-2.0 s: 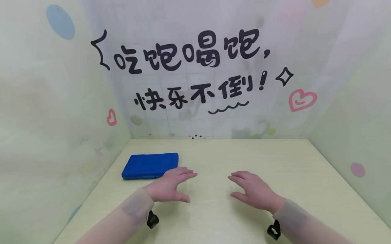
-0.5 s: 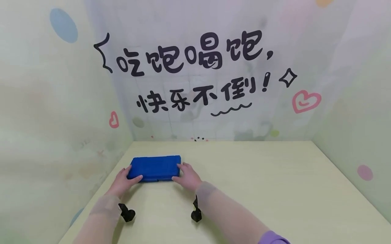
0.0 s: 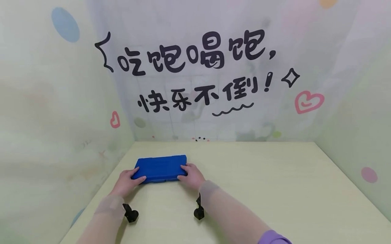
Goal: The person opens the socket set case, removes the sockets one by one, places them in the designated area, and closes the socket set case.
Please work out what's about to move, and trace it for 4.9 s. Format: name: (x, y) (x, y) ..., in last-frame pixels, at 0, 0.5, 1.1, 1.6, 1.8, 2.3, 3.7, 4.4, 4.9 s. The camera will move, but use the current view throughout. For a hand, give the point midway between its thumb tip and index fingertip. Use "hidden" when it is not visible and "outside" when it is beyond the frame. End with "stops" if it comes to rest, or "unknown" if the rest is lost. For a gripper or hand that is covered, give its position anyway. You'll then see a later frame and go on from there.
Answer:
blue plastic socket set case: (161, 168) (179, 169) (201, 170) (217, 173) (220, 174) (225, 177) stops
left hand: (137, 172) (156, 171) (177, 172) (192, 175) (195, 176) (201, 181) (211, 180) stops
right hand: (174, 171) (194, 169) (217, 172) (234, 176) (237, 177) (243, 180) (221, 186) (216, 181) (216, 181)

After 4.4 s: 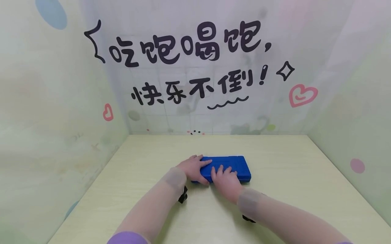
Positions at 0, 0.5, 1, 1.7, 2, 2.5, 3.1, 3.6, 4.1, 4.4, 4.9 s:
left hand: (206, 172) (205, 172) (205, 173) (204, 174) (205, 175) (197, 175) (196, 174) (196, 175) (201, 200) stops
right hand: (210, 175) (210, 174) (210, 176) (216, 184) (217, 182) (218, 178) (235, 175) (238, 175) (238, 174) (238, 172) (239, 155)

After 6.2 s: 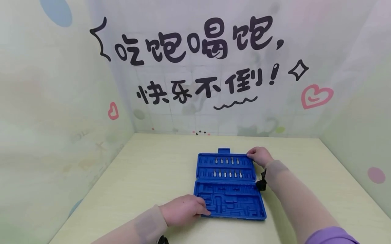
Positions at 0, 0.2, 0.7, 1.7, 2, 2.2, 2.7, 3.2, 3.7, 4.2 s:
small metal bit socket: (238, 161) (238, 161) (238, 161) (238, 161) (238, 161) (238, 161) (238, 161) (234, 169) (237, 167) (236, 166)
left hand: (199, 215) (200, 215) (201, 192) unknown
right hand: (241, 155) (242, 156) (242, 158) (240, 158) (243, 156) (243, 158) (233, 165) stops

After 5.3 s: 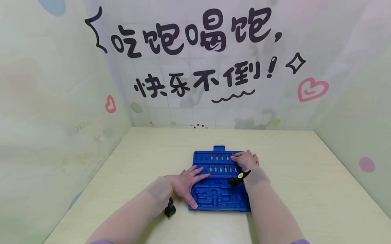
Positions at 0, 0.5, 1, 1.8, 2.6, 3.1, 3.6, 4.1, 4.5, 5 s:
small metal bit socket: (233, 156) (239, 150) (257, 153) (256, 156) stops
right hand: (228, 157) (232, 151) (250, 154) (250, 157) (249, 149) (225, 153) (222, 157) stops

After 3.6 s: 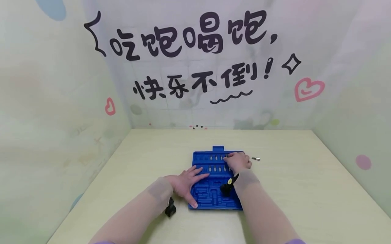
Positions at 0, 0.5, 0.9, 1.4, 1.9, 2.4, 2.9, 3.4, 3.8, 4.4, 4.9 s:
small metal bit socket: (227, 157) (226, 157) (227, 156) (227, 155) (229, 151) (247, 146) (257, 159) stops
right hand: (221, 157) (224, 157) (222, 157) (221, 157) (222, 153) (241, 148) (252, 161) (250, 163) (250, 162) (243, 155) (218, 156)

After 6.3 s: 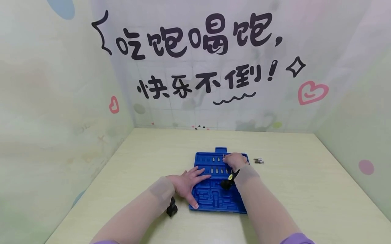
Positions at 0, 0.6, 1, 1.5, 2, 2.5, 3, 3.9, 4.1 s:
small metal bit socket: (224, 157) (224, 157) (228, 152) (231, 150) (259, 161) stops
right hand: (219, 158) (219, 157) (220, 154) (226, 151) (251, 161) (254, 166) (254, 166) (253, 159) (246, 154)

